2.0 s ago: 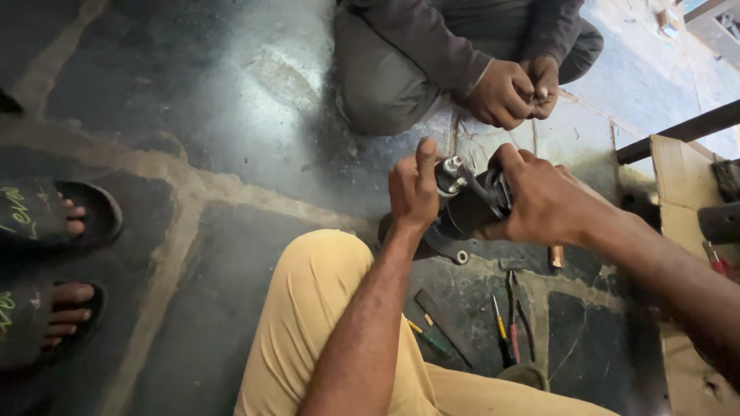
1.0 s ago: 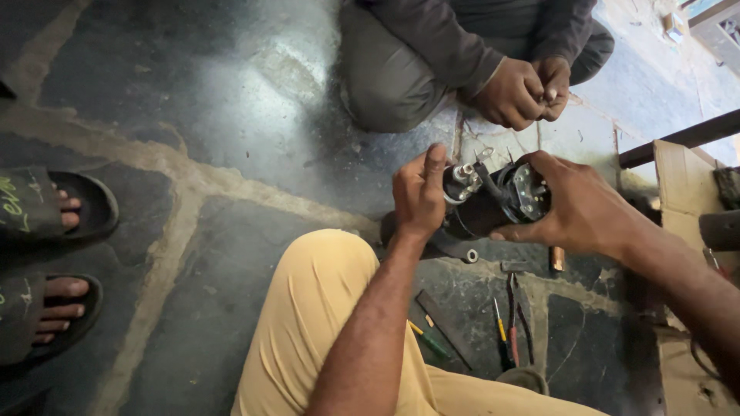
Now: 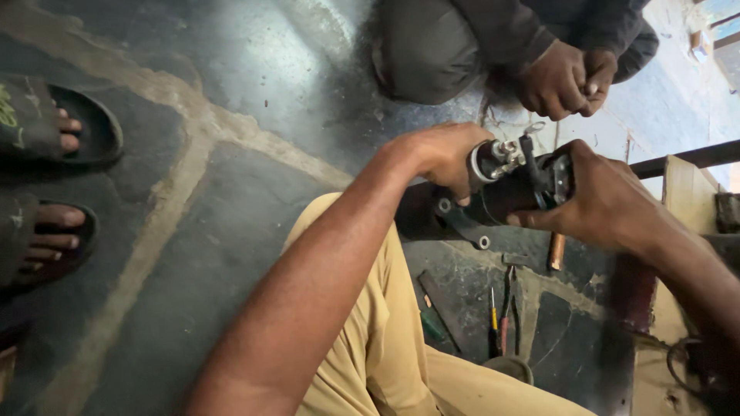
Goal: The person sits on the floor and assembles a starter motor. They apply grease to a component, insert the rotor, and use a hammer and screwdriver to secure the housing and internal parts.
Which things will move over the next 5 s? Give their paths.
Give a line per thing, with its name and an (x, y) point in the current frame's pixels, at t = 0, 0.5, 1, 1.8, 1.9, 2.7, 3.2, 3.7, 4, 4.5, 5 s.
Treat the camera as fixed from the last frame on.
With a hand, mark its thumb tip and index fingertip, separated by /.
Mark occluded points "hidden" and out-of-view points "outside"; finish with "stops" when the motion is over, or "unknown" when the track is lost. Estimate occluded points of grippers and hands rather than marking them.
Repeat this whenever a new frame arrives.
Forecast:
black starter motor with solenoid: (491, 196) (497, 197) (506, 198) (507, 196) (506, 196) (509, 195) (506, 194) (499, 197) (504, 205) (501, 205) (565, 231)
left hand: (462, 204)/(490, 164) (458, 202)/(479, 167) (457, 198)/(473, 167) (457, 197)/(481, 169) (458, 198)/(482, 170) (457, 198)/(476, 177) (469, 204)/(484, 172) (473, 209)/(480, 161) (482, 219)/(490, 151) (483, 219)/(491, 136) (531, 223)/(594, 199)
right hand: (515, 228)/(567, 175) (559, 234)/(541, 157) (589, 235)/(583, 156) (524, 223)/(574, 158) (525, 222)/(572, 162) (519, 221)/(540, 182) (507, 210)/(539, 182) (492, 209)/(524, 186) (510, 269)/(520, 254) (426, 304)/(438, 286) (479, 291)/(505, 287)

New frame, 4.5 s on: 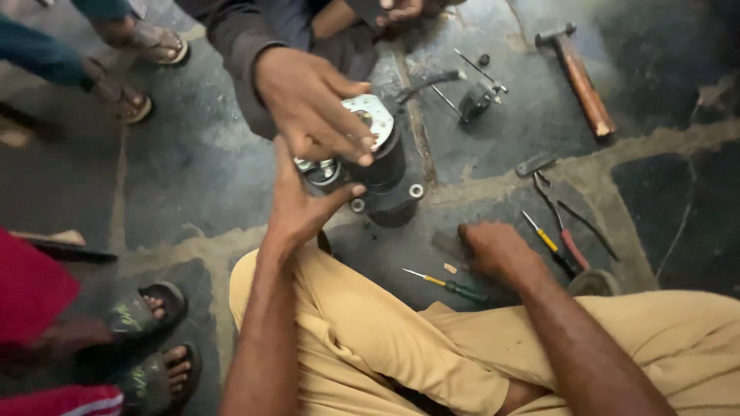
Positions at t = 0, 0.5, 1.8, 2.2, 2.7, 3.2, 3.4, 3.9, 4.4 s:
black starter motor with solenoid: (372, 162) (380, 158) (374, 167) (365, 162) (358, 163) (357, 158) (363, 157) stops
wooden-handled ball-peen hammer: (579, 79) (579, 79) (579, 79) (579, 79) (564, 80) outside outside outside (583, 76)
left hand: (358, 188)/(305, 129) (358, 173)/(330, 132) (363, 175)/(314, 129) (361, 175)/(330, 149) (354, 174)/(327, 151) (366, 163)/(335, 95) (362, 161)/(326, 82) (362, 164)/(319, 82) (357, 167)/(324, 98)
right hand: (467, 265)/(469, 241) (535, 213)/(568, 188) (552, 198)/(582, 179) (541, 183)/(567, 151) (559, 122)/(583, 107) (534, 37)/(534, 29) outside/(480, 8) outside (469, 88)/(478, 104)

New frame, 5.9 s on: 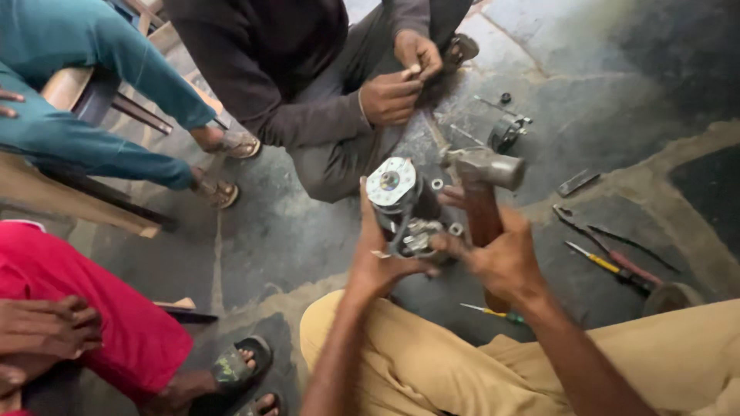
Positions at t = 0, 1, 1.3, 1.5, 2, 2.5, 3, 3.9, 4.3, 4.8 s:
black starter motor with solenoid: (405, 210) (426, 207) (420, 207) (421, 209) (425, 206) (428, 211) (387, 214) (417, 209) (401, 211) (405, 211)
wooden-handled ball-peen hammer: (483, 220) (642, 215) (576, 186) (561, 179) (612, 192) (533, 172) (456, 214) (566, 208) (602, 175) (725, 169)
left hand: (432, 267)/(359, 182) (415, 212)/(399, 158) (414, 212)/(398, 161) (415, 212)/(398, 159) (409, 214)/(394, 162) (393, 235)/(374, 200) (344, 177)/(388, 167) (381, 259)/(355, 230) (407, 232)/(378, 209) (585, 284)/(606, 260)
right hand: (438, 236)/(454, 190) (589, 198)/(582, 213) (550, 152)/(541, 168) (496, 141)/(514, 155) (544, 172)/(559, 185) (506, 167)/(501, 163) (444, 220)/(431, 211) (549, 194)/(565, 198) (588, 163)/(606, 168) (734, 117)/outside

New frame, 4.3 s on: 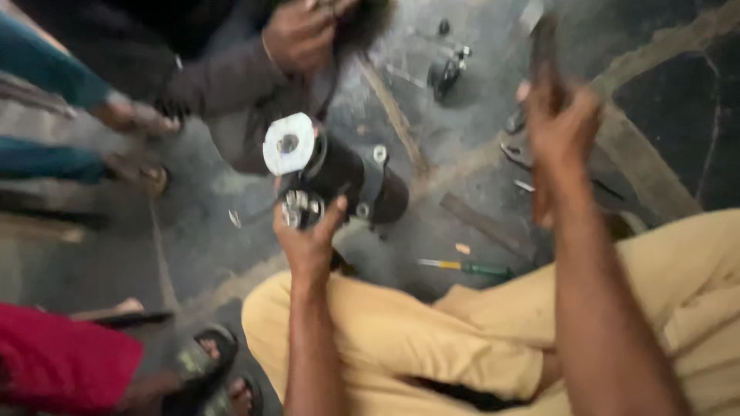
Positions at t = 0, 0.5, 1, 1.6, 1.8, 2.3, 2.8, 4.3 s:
wooden-handled ball-peen hammer: (543, 104) (661, 82) (650, 105) (639, 111) (655, 96) (670, 59) (681, 42) (701, 42)
black-handled screwdriver with yellow shaft: (564, 204) (564, 203) (524, 201) (254, 186) (477, 192) (445, 179) stops
short flat metal piece: (525, 115) (525, 115) (525, 115) (525, 115) (525, 115) (525, 115) (530, 106) (520, 130)
left hand: (342, 197)/(308, 176) (531, 221)/(550, 194) (535, 208)/(540, 190) (289, 184)/(266, 159) (467, 206)/(469, 178) (488, 239)/(501, 216) (544, 115)/(552, 92) (456, 188)/(446, 165)
right hand: (528, 92)/(547, 95) (671, 21)/(685, 30) (699, 8)/(680, 37) (692, 7)/(672, 38) outside outside/(676, 4) outside/(694, 4) outside

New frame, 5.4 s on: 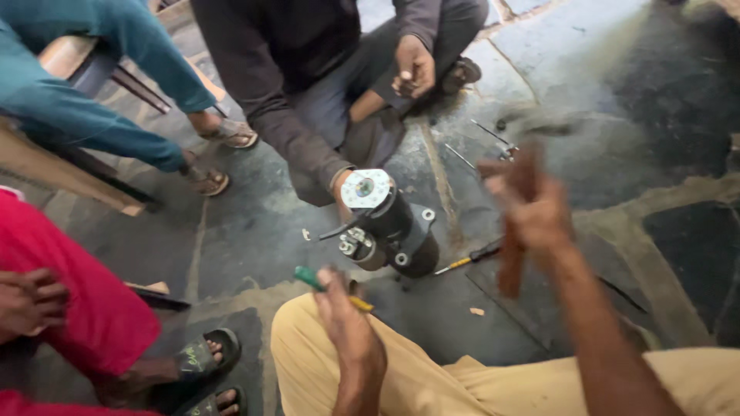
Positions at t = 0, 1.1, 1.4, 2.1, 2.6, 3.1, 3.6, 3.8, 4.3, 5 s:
black starter motor with solenoid: (387, 225) (387, 225) (387, 225) (387, 225) (387, 225) (387, 225) (387, 225) (387, 225) (387, 225) (394, 198)
wooden-handled ball-peen hammer: (523, 208) (571, 202) (583, 201) (502, 231) (413, 237) (489, 221) (426, 222) (396, 248) (571, 260) (479, 255)
green-handled screwdriver with yellow shaft: (338, 292) (300, 199) (333, 240) (352, 235) (354, 234) (347, 234) (353, 230) (345, 235) (408, 261) (477, 289)
left hand: (325, 273)/(333, 260) (314, 190)/(305, 179) (337, 248)/(326, 210) (354, 246)/(343, 227) (353, 245)/(343, 230) (342, 242)/(338, 228) (349, 242)/(343, 237) (343, 243)/(339, 237) (525, 274)/(528, 270) (388, 234)/(345, 184)
right hand: (495, 189)/(492, 175) (547, 172)/(553, 180) (554, 173)/(565, 191) (467, 244)/(481, 227) (394, 245)/(403, 208) (464, 236)/(470, 197) (400, 242)/(396, 181) (377, 253)/(360, 207) (549, 248)/(550, 221) (389, 220)/(409, 151)

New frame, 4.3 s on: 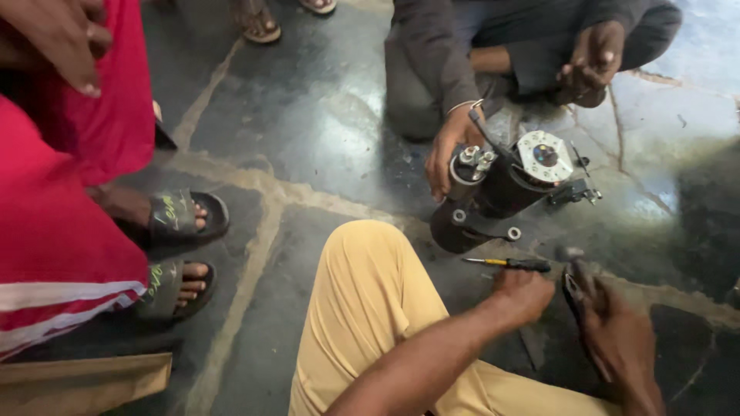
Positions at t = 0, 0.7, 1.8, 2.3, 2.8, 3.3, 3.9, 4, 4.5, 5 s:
black starter motor with solenoid: (503, 187) (527, 180) (544, 165) (549, 159) (547, 165) (517, 189) (515, 190) (511, 192) (483, 198) (476, 187)
wooden-handled ball-peen hammer: (592, 312) (555, 273) (555, 273) (555, 273) (555, 273) (555, 273) (555, 273) (555, 273) (557, 305) (637, 283)
green-handled screwdriver with yellow shaft: (493, 244) (509, 297) stops
left hand: (536, 300)/(538, 298) (487, 208)/(483, 135) (538, 149)/(508, 131) (552, 123)/(522, 106) (547, 132)/(516, 123) (480, 222)/(497, 156) (473, 217)/(485, 183) (475, 216)/(481, 183) (481, 228)/(457, 196) (496, 206)/(473, 174)
right hand: (584, 294)/(598, 272) (513, 199)/(573, 145) (551, 171)/(556, 135) (579, 139)/(563, 135) (571, 144)/(555, 148) (497, 208)/(540, 152) (505, 216)/(533, 146) (516, 225)/(543, 157) (527, 274)/(540, 267) (638, 243)/(627, 265)

